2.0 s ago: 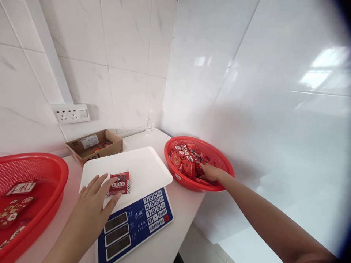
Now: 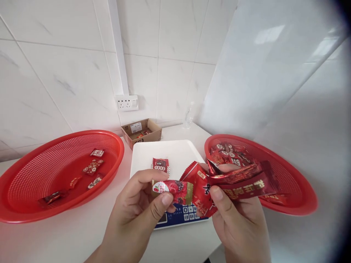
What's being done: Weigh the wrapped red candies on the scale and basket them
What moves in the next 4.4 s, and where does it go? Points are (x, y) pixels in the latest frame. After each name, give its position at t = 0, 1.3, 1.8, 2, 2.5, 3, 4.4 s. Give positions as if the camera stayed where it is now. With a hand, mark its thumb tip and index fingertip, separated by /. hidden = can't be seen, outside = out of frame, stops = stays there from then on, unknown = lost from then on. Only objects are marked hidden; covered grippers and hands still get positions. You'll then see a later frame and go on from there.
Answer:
berry-print candy with gold ends: (173, 190) (180, 202) (181, 195) (184, 198) (188, 201) (188, 202) (188, 198)
bright red packet with black character: (200, 188) (191, 199) (196, 204) (201, 213) (207, 219) (205, 222) (202, 218)
red candy with wedding couple print: (215, 170) (201, 180) (202, 175) (206, 180) (212, 182) (207, 184) (205, 180)
long dark red packet with gold lettering: (244, 184) (241, 202) (237, 196) (244, 200) (259, 205) (257, 207) (250, 198)
left hand: (171, 193)/(166, 180) (160, 185)/(170, 188) (165, 200)/(178, 221) (164, 203)/(178, 219) (158, 199)/(176, 219) (164, 205)/(179, 210) (174, 214)/(191, 188)
right hand: (210, 183)/(210, 170) (194, 194)/(206, 183) (198, 188)/(206, 178) (202, 196)/(212, 183) (215, 198)/(218, 181) (209, 195)/(211, 185) (205, 189)/(208, 183)

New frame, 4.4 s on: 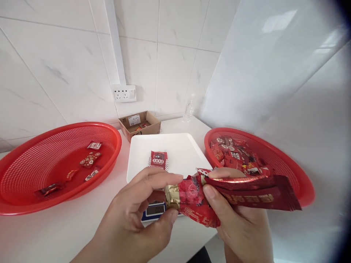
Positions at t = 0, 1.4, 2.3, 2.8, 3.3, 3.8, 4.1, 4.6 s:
berry-print candy with gold ends: (186, 192) (179, 192) hidden hidden hidden hidden (159, 169) (159, 169)
bright red packet with black character: (201, 213) (194, 212) (184, 182) (166, 172) (157, 213) (153, 217) (157, 217) (158, 221)
red candy with wedding couple print: (205, 173) (198, 174) (194, 167) (197, 176) (187, 180) (179, 181) (182, 192) (185, 184)
long dark red packet with gold lettering: (253, 193) (239, 189) (226, 178) (236, 181) (226, 180) (212, 169) (216, 179) (237, 177)
left hand: (172, 208)/(191, 182) (164, 177)/(161, 176) (185, 180)/(182, 179) (156, 161)/(155, 163) (186, 182)/(185, 192) (173, 175)/(167, 197) (177, 179)/(177, 199) (172, 177)/(176, 198)
right hand: (205, 183)/(208, 177) (197, 181)/(199, 175) (198, 175)/(195, 164) (207, 178)/(209, 148) (197, 181)/(189, 162) (192, 169)/(190, 157) (189, 179)/(182, 165) (194, 173)/(199, 189)

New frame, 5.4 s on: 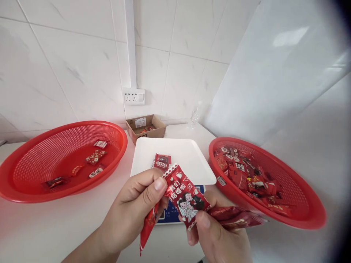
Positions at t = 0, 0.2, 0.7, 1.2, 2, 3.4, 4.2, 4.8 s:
bright red packet with black character: (148, 225) (145, 222) (142, 216) (137, 220) (138, 223) (157, 227) (145, 230) (161, 221)
red candy with wedding couple print: (185, 196) (183, 202) (181, 202) (179, 204) (182, 201) (182, 203) (171, 220) (194, 199)
long dark red packet with gold lettering: (236, 218) (233, 226) (233, 235) (236, 241) (249, 242) (253, 230) (231, 225) (269, 235)
left hand: (170, 178)/(162, 208) (166, 174)/(158, 204) (165, 173)/(157, 199) (159, 173)/(153, 204) (157, 175)/(155, 209) (170, 183)/(165, 217) (171, 179)/(162, 213) (189, 225)/(187, 194)
right hand: (197, 209)/(190, 216) (194, 222)/(188, 230) (191, 232)/(180, 239) (189, 238)/(187, 254) (196, 226)/(189, 234) (197, 209)/(196, 217) (193, 230)/(183, 230) (208, 192)/(212, 210)

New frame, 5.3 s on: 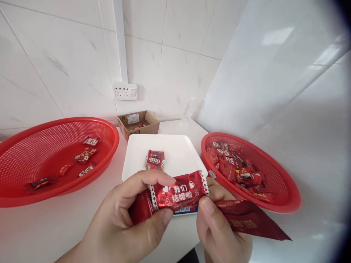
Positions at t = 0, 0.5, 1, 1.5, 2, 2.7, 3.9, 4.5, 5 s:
bright red packet with black character: (140, 208) (139, 210) (139, 228) (137, 225) (135, 220) (136, 218) (140, 173) (137, 193) (131, 208)
red candy with wedding couple print: (179, 191) (182, 198) (181, 202) (181, 204) (181, 206) (177, 210) (172, 159) (173, 156) (173, 156)
long dark red packet with gold lettering: (251, 220) (255, 229) (260, 239) (263, 238) (270, 223) (251, 239) (185, 160) (161, 170) (169, 171)
left hand: (180, 212)/(173, 187) (176, 205)/(171, 189) (165, 193)/(169, 203) (157, 202)/(164, 202) (156, 201)/(162, 199) (157, 202)/(165, 202) (152, 151)/(151, 152) (149, 156)/(148, 175) (151, 167)/(152, 166)

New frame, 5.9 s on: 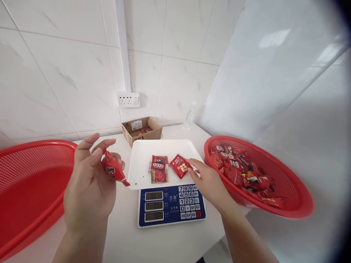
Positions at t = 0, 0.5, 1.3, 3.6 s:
bright red packet with black character: (114, 167) (140, 164) (239, 179) (232, 190)
long dark red packet with gold lettering: (183, 168) (176, 163) stops
left hand: (101, 147)/(100, 137) (144, 161)/(128, 139) (169, 176)/(165, 155) unknown
right hand: (192, 167)/(184, 161) (172, 173)/(167, 156) (235, 178)/(235, 168) (239, 195)/(231, 171)

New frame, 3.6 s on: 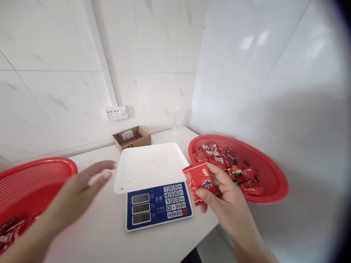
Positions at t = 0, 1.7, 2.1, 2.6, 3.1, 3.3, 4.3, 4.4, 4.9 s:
bright red packet with black character: (200, 182) (151, 162) stops
red and white double-happiness candy: hidden hidden hidden (227, 148) (158, 167) (160, 158) (152, 173) (150, 175) (139, 188)
maroon candy with cream characters: hidden hidden hidden hidden (161, 186) (150, 183) (142, 188) (140, 192) (134, 172)

